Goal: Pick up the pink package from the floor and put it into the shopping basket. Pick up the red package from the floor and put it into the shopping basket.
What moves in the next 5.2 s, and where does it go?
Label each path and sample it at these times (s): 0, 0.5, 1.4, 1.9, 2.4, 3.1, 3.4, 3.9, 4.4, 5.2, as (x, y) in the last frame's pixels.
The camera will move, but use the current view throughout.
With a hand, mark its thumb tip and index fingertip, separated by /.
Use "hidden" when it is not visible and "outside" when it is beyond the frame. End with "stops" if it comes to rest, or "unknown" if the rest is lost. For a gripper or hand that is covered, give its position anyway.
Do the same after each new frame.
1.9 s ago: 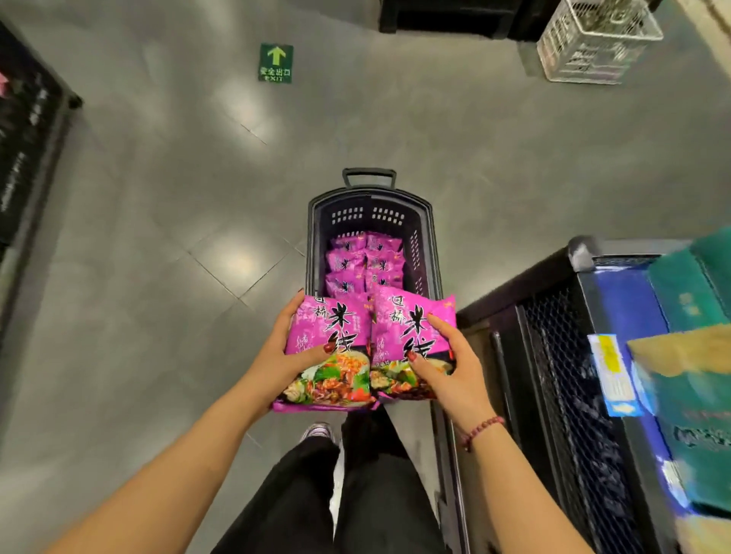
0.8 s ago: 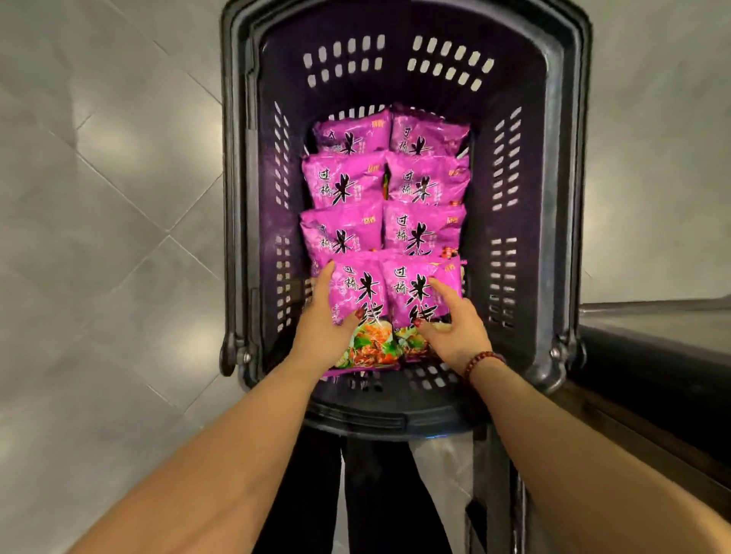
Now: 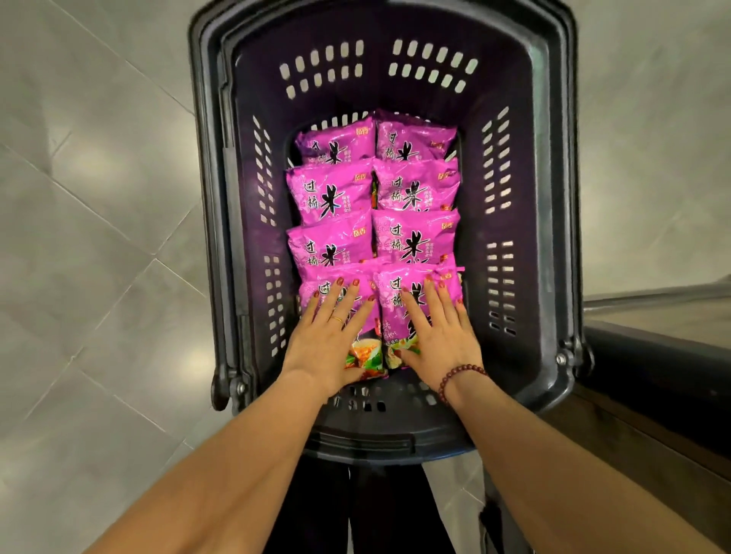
left hand: (368, 361)/(368, 289) (423, 501)/(458, 379) unknown
right hand: (396, 341)/(409, 280) (519, 497)/(583, 377) unknown

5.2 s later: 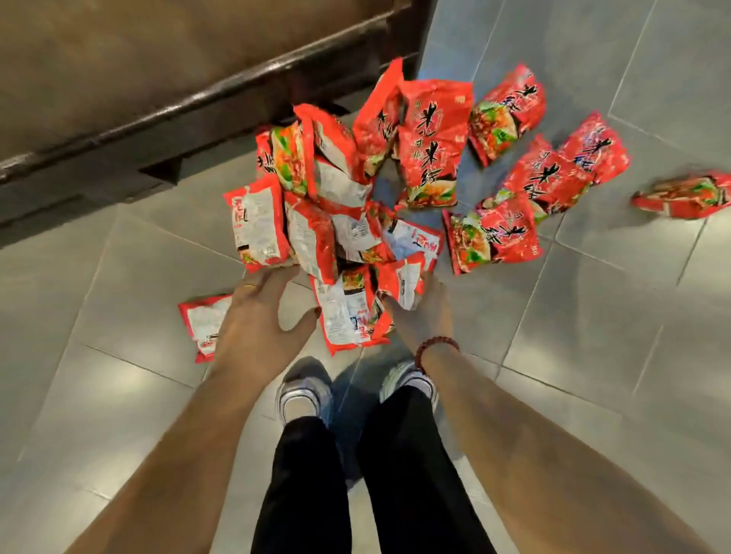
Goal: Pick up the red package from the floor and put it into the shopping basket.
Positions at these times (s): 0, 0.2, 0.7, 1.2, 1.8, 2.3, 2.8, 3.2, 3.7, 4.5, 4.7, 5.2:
red rice noodle packet: (402, 279) (403, 276) (423, 279) (414, 240) (384, 238) (139, 303) hidden hidden hidden hidden hidden hidden
red rice noodle packet: (493, 234) (493, 234) (493, 234) (493, 234) (494, 227) (458, 242) hidden hidden hidden hidden hidden hidden
left hand: (314, 311)/(298, 268) (324, 313)/(311, 280) (368, 295)/(359, 262) (422, 250)/(398, 232) (387, 254)/(370, 232) (62, 443)/(131, 291) unknown
right hand: (381, 294)/(417, 273) (372, 289)/(410, 281) (411, 288)/(411, 281) (478, 254)/(483, 259) (486, 239)/(499, 236) (521, 237)/(508, 212) unknown

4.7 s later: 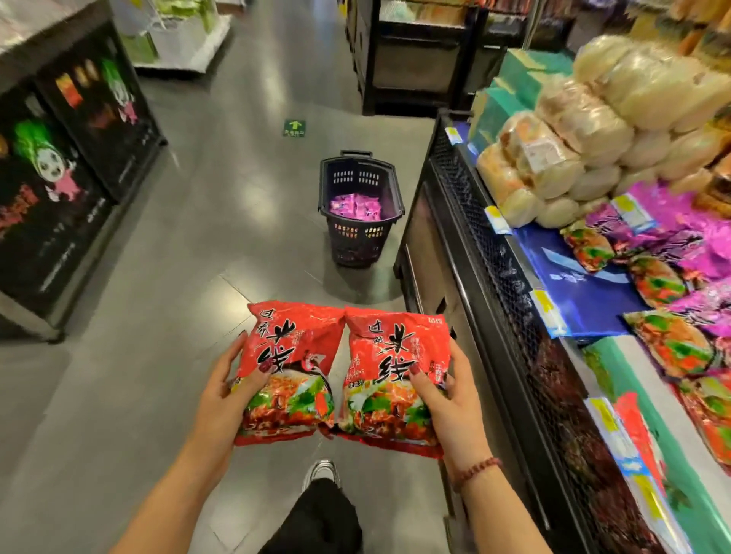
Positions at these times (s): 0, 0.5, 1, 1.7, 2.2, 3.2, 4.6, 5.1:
red rice noodle packet: (288, 371) (314, 204) (333, 122) (342, 84) (348, 126) (343, 177) (349, 105) hidden
red rice noodle packet: (393, 380) (378, 205) (379, 127) (375, 84) (374, 121) (362, 177) (364, 106) hidden
left hand: (270, 366)/(248, 330) (300, 209)/(293, 197) (326, 128)/(318, 129) (338, 97)/(330, 94) (344, 140)/(337, 136) (344, 192)/(338, 179) (364, 130)/(374, 131) (379, 170)/(398, 180)
right hand: (407, 374)/(434, 334) (390, 208)/(407, 190) (385, 133)/(395, 119) (381, 95)/(382, 96) (378, 136)/(379, 131) (364, 191)/(377, 183) (377, 144)/(394, 146) (365, 198)/(382, 209)

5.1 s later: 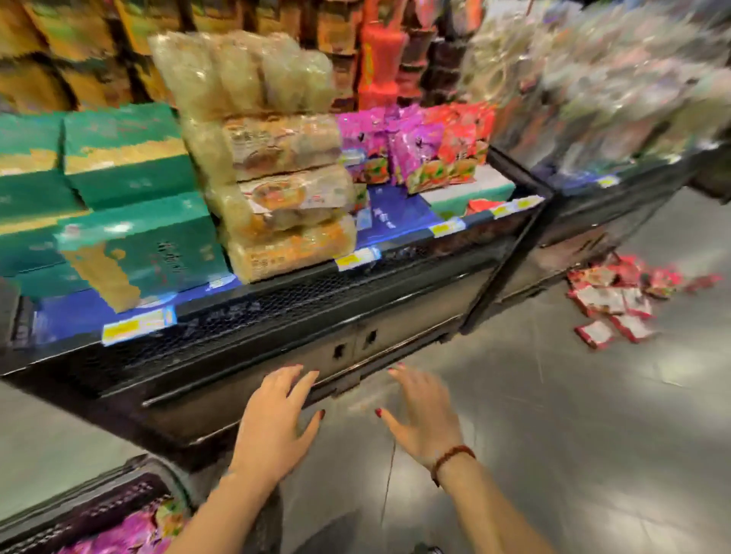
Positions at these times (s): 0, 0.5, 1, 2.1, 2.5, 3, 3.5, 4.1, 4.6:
left hand: (320, 416)/(312, 384) (584, 407)/(590, 368) (700, 337)/(708, 313) outside outside/(728, 211) (721, 215)/(706, 206) (664, 246)/(643, 237) (616, 294)/(597, 292) (621, 288)/(612, 285)
right hand: (376, 421)/(388, 385) (661, 413)/(676, 386) outside outside outside outside (689, 244)/(683, 245) (624, 292)/(620, 290) (633, 284)/(628, 281)

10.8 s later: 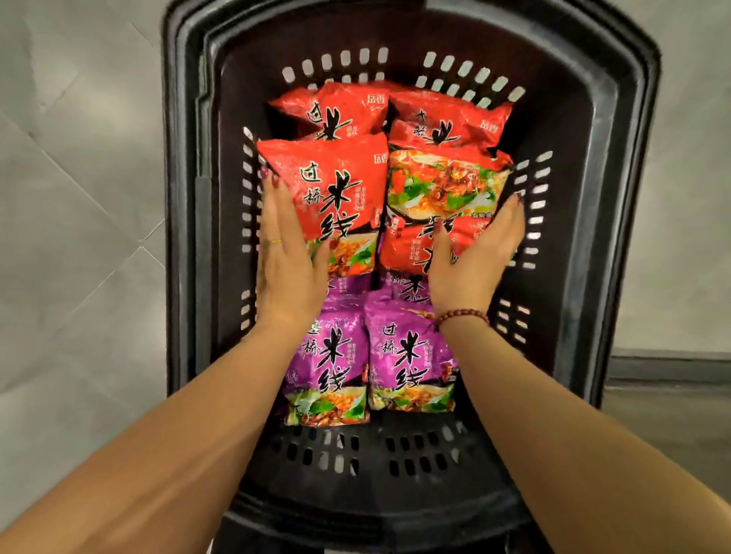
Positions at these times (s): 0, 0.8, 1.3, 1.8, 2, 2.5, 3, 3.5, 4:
left hand: (321, 234)/(274, 179) (348, 302)/(358, 220) unknown
right hand: (441, 226)/(507, 199) (436, 282)/(480, 219) unknown

